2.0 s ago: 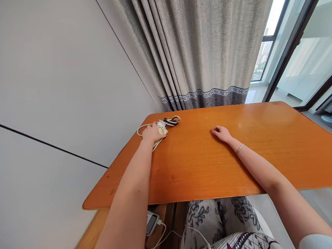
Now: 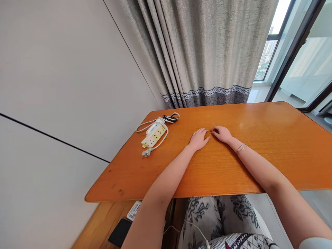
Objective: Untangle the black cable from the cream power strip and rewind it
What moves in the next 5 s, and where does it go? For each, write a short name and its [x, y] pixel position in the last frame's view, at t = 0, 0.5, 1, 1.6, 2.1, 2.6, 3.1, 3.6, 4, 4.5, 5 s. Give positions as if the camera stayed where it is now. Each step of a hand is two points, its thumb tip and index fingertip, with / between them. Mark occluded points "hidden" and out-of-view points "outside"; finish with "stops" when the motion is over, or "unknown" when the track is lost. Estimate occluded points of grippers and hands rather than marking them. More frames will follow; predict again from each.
cream power strip with black cable: [154, 136] [154, 136] [154, 136] [154, 136] [154, 136] [173, 133] [194, 130] [196, 135] [193, 138] [188, 142] [188, 142]
white power strip with white cable: [153, 129] [153, 129] [153, 129] [153, 129] [153, 129] [175, 126] [199, 123] [198, 128] [196, 130] [191, 133] [192, 134]
left hand: [209, 137]/[208, 131] [210, 137]/[208, 130] [210, 137]/[208, 131] [210, 137]/[208, 131] [192, 124]/[182, 118] unknown
right hand: [212, 132]/[210, 132] [212, 132]/[211, 132] [212, 132]/[211, 132] [213, 133]/[211, 132] [212, 133]/[211, 132] [212, 132]/[211, 132] [215, 126]/[221, 112] [224, 121]/[231, 109] [226, 120]/[229, 116] [219, 122]/[217, 119] [220, 122]/[220, 122]

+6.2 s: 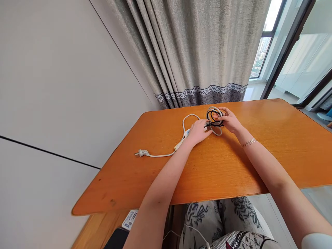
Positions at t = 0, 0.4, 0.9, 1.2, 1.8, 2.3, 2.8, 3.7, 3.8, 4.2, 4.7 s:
cream power strip with black cable: [181, 143] [179, 145] [177, 149] [176, 149] [185, 150] [188, 149] [185, 143] [182, 135] [183, 134] [182, 134] [180, 131]
white power strip with white cable: [187, 133] [186, 132] [187, 130] [186, 130] [193, 133] stops
left hand: [210, 131]/[209, 122] [213, 132]/[210, 123] [210, 127]/[210, 129] [206, 127]/[208, 128] [205, 140]/[209, 136] [203, 139]/[203, 136] [195, 125]/[194, 126] [171, 110]/[171, 103] [169, 108]/[168, 102] [163, 105]/[161, 101] [154, 106]/[148, 104]
right hand: [217, 119]/[219, 109] [216, 118]/[219, 107] [221, 109]/[225, 107] [248, 103]/[251, 102] [273, 105]/[272, 101] [258, 104]/[259, 97] [281, 96]/[282, 91] [256, 100]/[261, 98] [253, 100]/[260, 94] [220, 119]/[223, 124] [232, 112]/[236, 117]

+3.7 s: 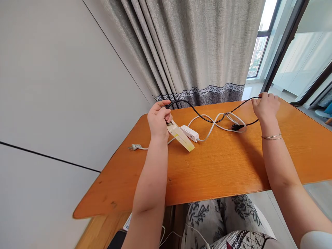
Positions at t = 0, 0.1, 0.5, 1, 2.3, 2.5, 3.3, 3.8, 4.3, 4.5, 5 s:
cream power strip with black cable: [181, 136] [182, 135] [181, 135] [178, 132] [177, 131] [179, 132] [182, 135] [186, 142] [188, 153] [186, 145] [180, 140]
left hand: [170, 111]/[169, 104] [167, 109]/[167, 103] [161, 106]/[160, 103] [153, 108]/[147, 106] [148, 109]/[139, 107] [153, 109]/[147, 104] [168, 94]/[173, 110] [165, 94]/[171, 113] [165, 98]/[166, 121] [145, 93]/[150, 111] [126, 99]/[133, 112]
right hand: [253, 99]/[258, 97] [250, 99]/[257, 93] [218, 118]/[221, 124] [229, 112]/[233, 117] [245, 87]/[238, 90] [253, 85]/[248, 76] [271, 86]/[300, 74] [244, 123]/[239, 121] [210, 133]/[200, 131] [223, 110]/[222, 119] [251, 91]/[243, 91]

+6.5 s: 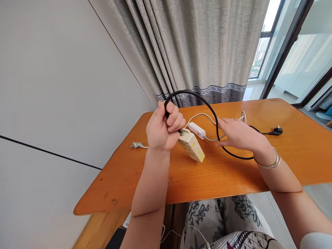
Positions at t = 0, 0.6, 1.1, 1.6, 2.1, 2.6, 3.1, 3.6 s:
cream power strip with black cable: [191, 145] [195, 141] [205, 153] [207, 152] [205, 156] [199, 144] [209, 145] [200, 147]
left hand: [162, 90]/[167, 113] [186, 99]/[190, 113] [215, 115]/[212, 127] [220, 113]/[215, 127] [188, 100]/[187, 119] [180, 92]/[184, 113] [206, 101]/[206, 122] [203, 102]/[202, 121]
right hand: [216, 144]/[212, 123] [207, 139]/[210, 140] [210, 129]/[211, 115] [223, 114]/[218, 111] [228, 106]/[219, 107] [222, 127]/[218, 118] [221, 131]/[217, 132] [221, 126]/[221, 122]

